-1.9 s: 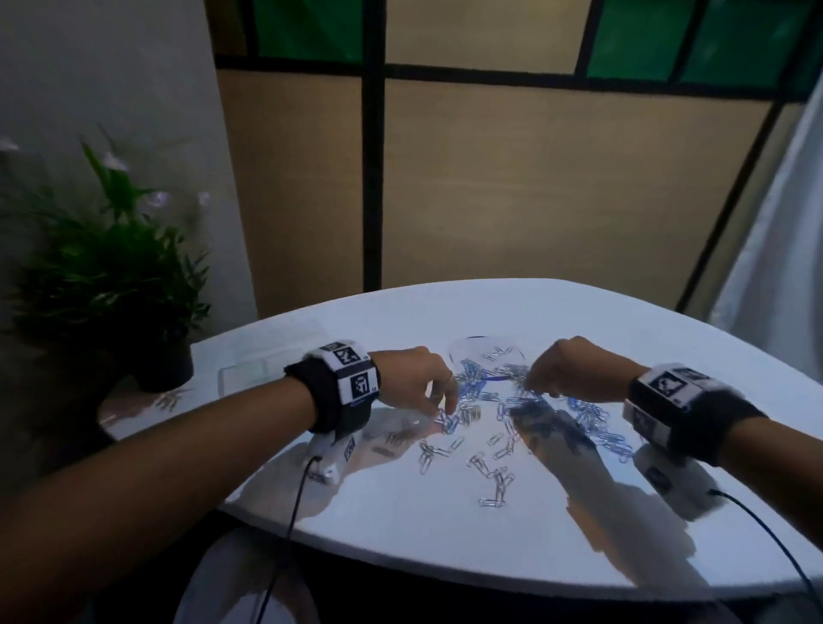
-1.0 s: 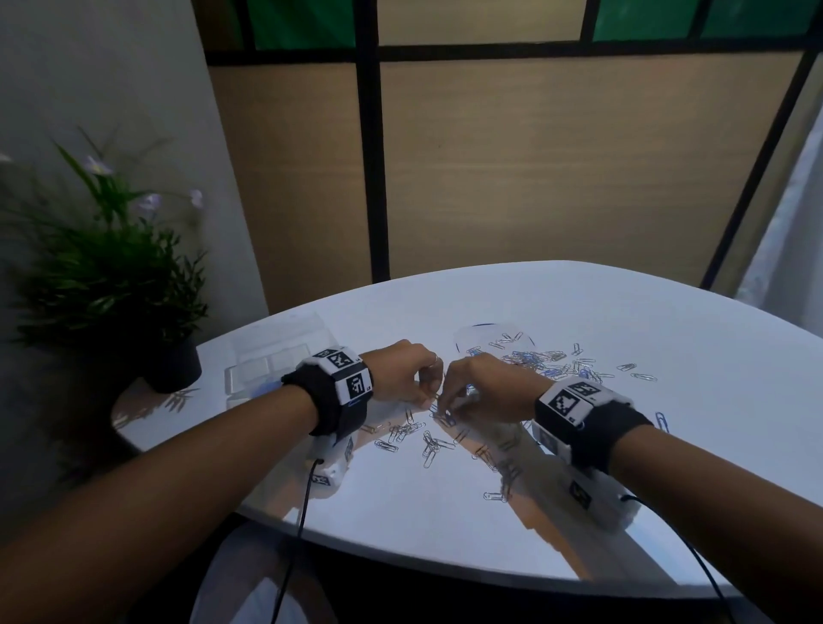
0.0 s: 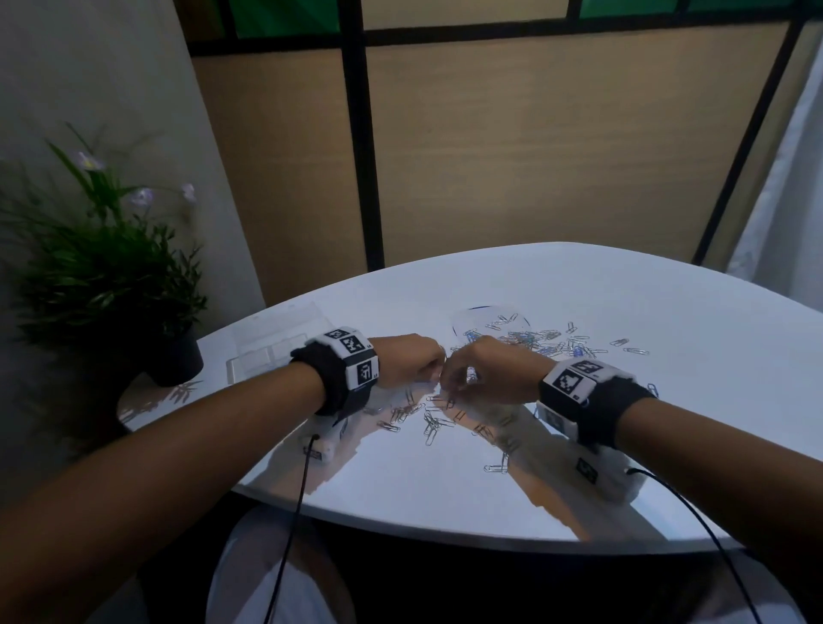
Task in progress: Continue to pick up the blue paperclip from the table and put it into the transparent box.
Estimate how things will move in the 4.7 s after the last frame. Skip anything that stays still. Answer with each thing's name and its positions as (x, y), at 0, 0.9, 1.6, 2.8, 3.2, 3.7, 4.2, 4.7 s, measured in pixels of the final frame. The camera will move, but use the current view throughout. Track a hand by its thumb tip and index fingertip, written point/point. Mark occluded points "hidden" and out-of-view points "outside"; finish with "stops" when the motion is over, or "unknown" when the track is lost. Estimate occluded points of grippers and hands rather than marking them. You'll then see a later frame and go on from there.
left hand: (428, 372)/(425, 376) (448, 348)/(449, 352) (448, 358)/(437, 361) (439, 350)/(432, 351) (446, 344)/(438, 353) (489, 337)/(485, 344) (494, 346)/(495, 343) (497, 346)/(483, 348)
right hand: (459, 391)/(449, 394) (496, 350)/(474, 355) (467, 366)/(469, 363) (506, 337)/(489, 346) (464, 374)/(468, 370) (543, 315)/(527, 324) (515, 362)/(518, 358) (533, 349)/(526, 349)

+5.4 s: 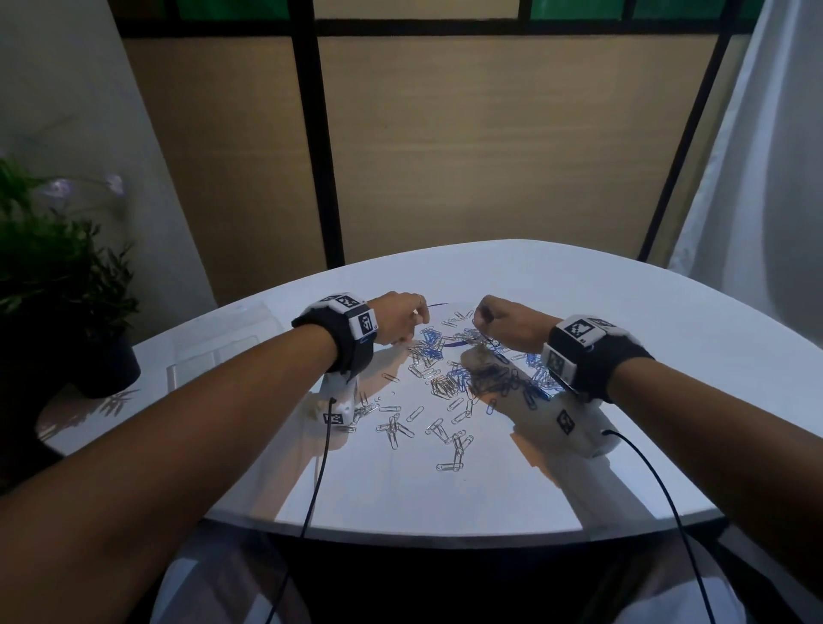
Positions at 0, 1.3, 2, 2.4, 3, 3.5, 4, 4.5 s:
left hand: (411, 314)/(419, 324) (438, 324)/(426, 330) (417, 310)/(408, 323) (417, 313)/(421, 330) (430, 332)/(430, 331) (424, 331)/(429, 334) (408, 305)/(415, 309) (271, 311)/(283, 322)
right hand: (482, 323)/(479, 326) (463, 360)/(466, 358) (486, 330)/(465, 339) (458, 368)/(469, 371) (471, 359)/(465, 361) (470, 367)/(464, 366) (463, 385)/(462, 379) (426, 338)/(437, 347)

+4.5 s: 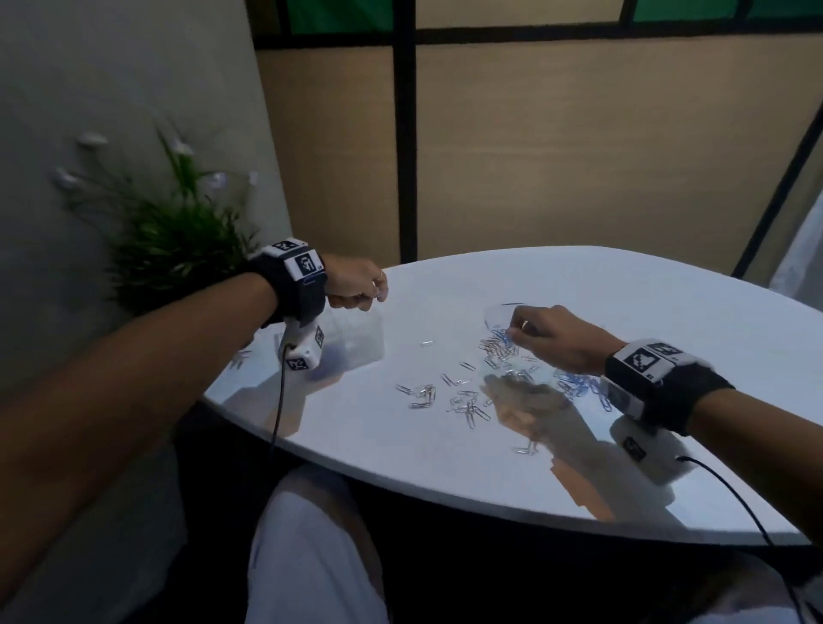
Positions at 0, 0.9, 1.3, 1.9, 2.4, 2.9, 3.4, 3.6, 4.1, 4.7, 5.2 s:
left hand: (367, 294)/(377, 304) (278, 270)/(283, 280) (412, 293)/(420, 302) (485, 318)/(501, 328) (494, 334)/(501, 337) (485, 329)/(494, 337) (488, 311)/(499, 313) (491, 321)/(510, 325) (501, 341)/(501, 332) (511, 320)/(506, 333) (524, 314)/(526, 312)
right hand: (507, 330)/(516, 341) (294, 315)/(308, 317) (476, 288)/(463, 295) (529, 380)/(529, 377) (534, 383)/(528, 378) (550, 359)/(538, 353) (540, 386)/(539, 382) (549, 361)/(537, 359) (567, 335)/(546, 338) (604, 331)/(579, 328) (599, 336)/(590, 336)

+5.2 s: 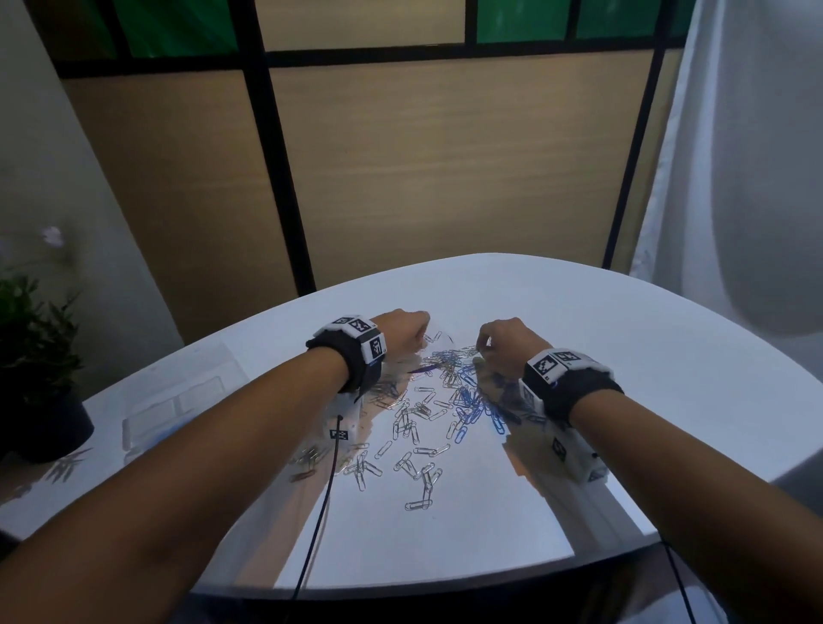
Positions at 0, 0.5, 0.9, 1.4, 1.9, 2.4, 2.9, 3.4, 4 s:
left hand: (415, 340)/(414, 339) (441, 347)/(435, 345) (421, 344)/(419, 346) (420, 352)/(424, 351) (408, 322)/(409, 328) (375, 349)/(373, 349) (396, 374)/(392, 381) (404, 348)/(398, 353) (469, 339)/(438, 351)
right hand: (489, 351)/(482, 351) (466, 359)/(465, 355) (462, 359)/(455, 356) (465, 350)/(474, 351) (474, 351)/(488, 352) (505, 346)/(475, 349) (492, 382)/(494, 382) (500, 364)/(505, 368) (495, 341)/(505, 358)

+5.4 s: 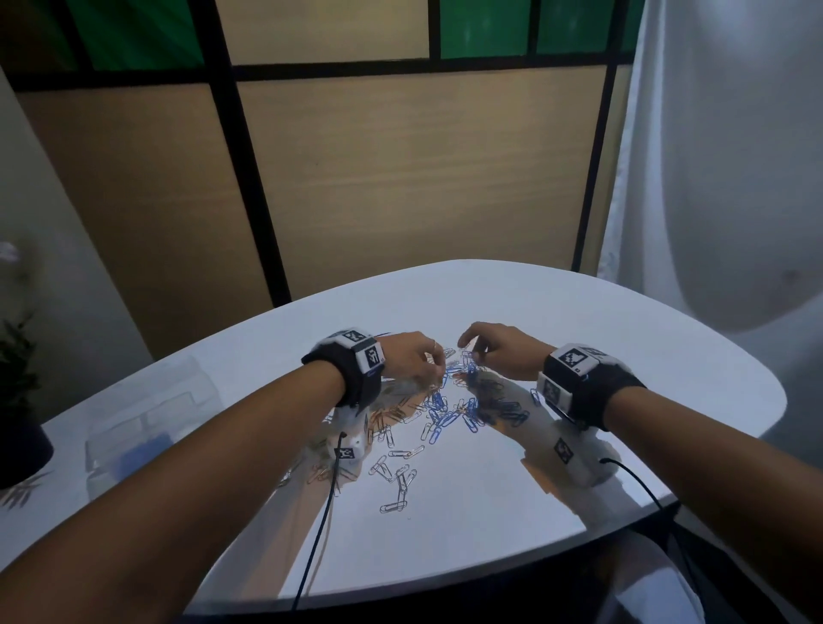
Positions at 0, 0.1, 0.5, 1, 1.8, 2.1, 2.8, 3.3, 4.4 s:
left hand: (438, 373)/(437, 378) (443, 377)/(446, 376) (456, 382)/(419, 378) (430, 378)/(421, 376) (431, 350)/(417, 366) (446, 351)/(432, 357) (476, 367)/(451, 371) (445, 332)/(444, 344) (313, 357)/(320, 364)
right hand: (482, 356)/(464, 352) (491, 356)/(468, 360) (464, 350)/(476, 360) (451, 368)/(444, 363) (509, 344)/(495, 343) (529, 350)/(542, 361) (521, 400)/(525, 395) (516, 365)/(520, 369) (426, 344)/(442, 346)

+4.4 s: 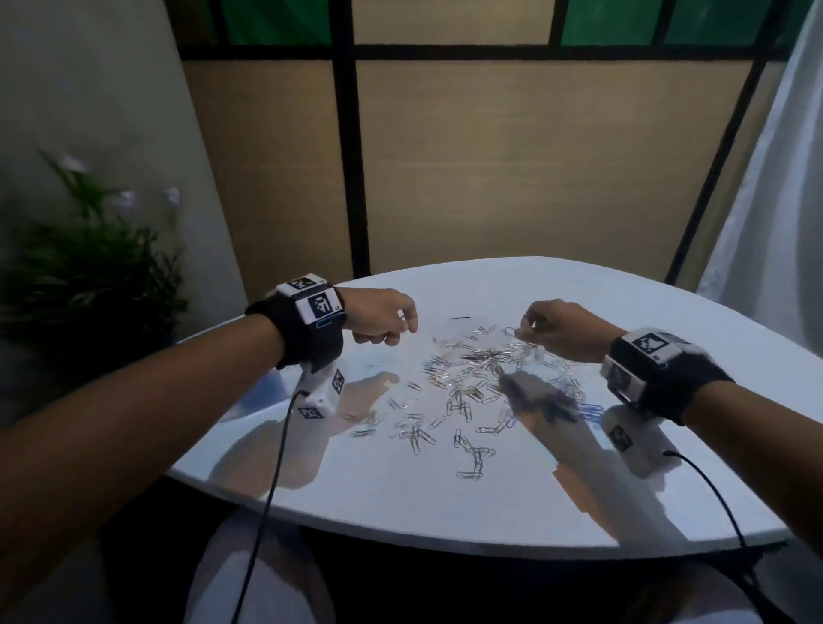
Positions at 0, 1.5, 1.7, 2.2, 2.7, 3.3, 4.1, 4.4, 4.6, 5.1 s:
blue paperclips: hidden hidden hidden (514, 391) (517, 391) (522, 381) (522, 362) (521, 370) hidden hidden
left hand: (405, 325)/(410, 333) (249, 292)/(256, 291) (347, 324)/(351, 322) (514, 379)/(526, 381) (502, 381)/(511, 386) (520, 387)/(519, 389) (521, 357)/(531, 367) (521, 353)/(531, 365) (507, 354)/(528, 366) (534, 394)/(522, 391)
right hand: (514, 330)/(528, 336) (282, 311)/(268, 314) (418, 312)/(404, 315) (590, 382)/(582, 377) (558, 384)/(561, 383) (562, 382)/(558, 380) (563, 384)/(557, 382) (562, 387)/(558, 383) (549, 404)/(550, 390) (559, 389)/(565, 387)

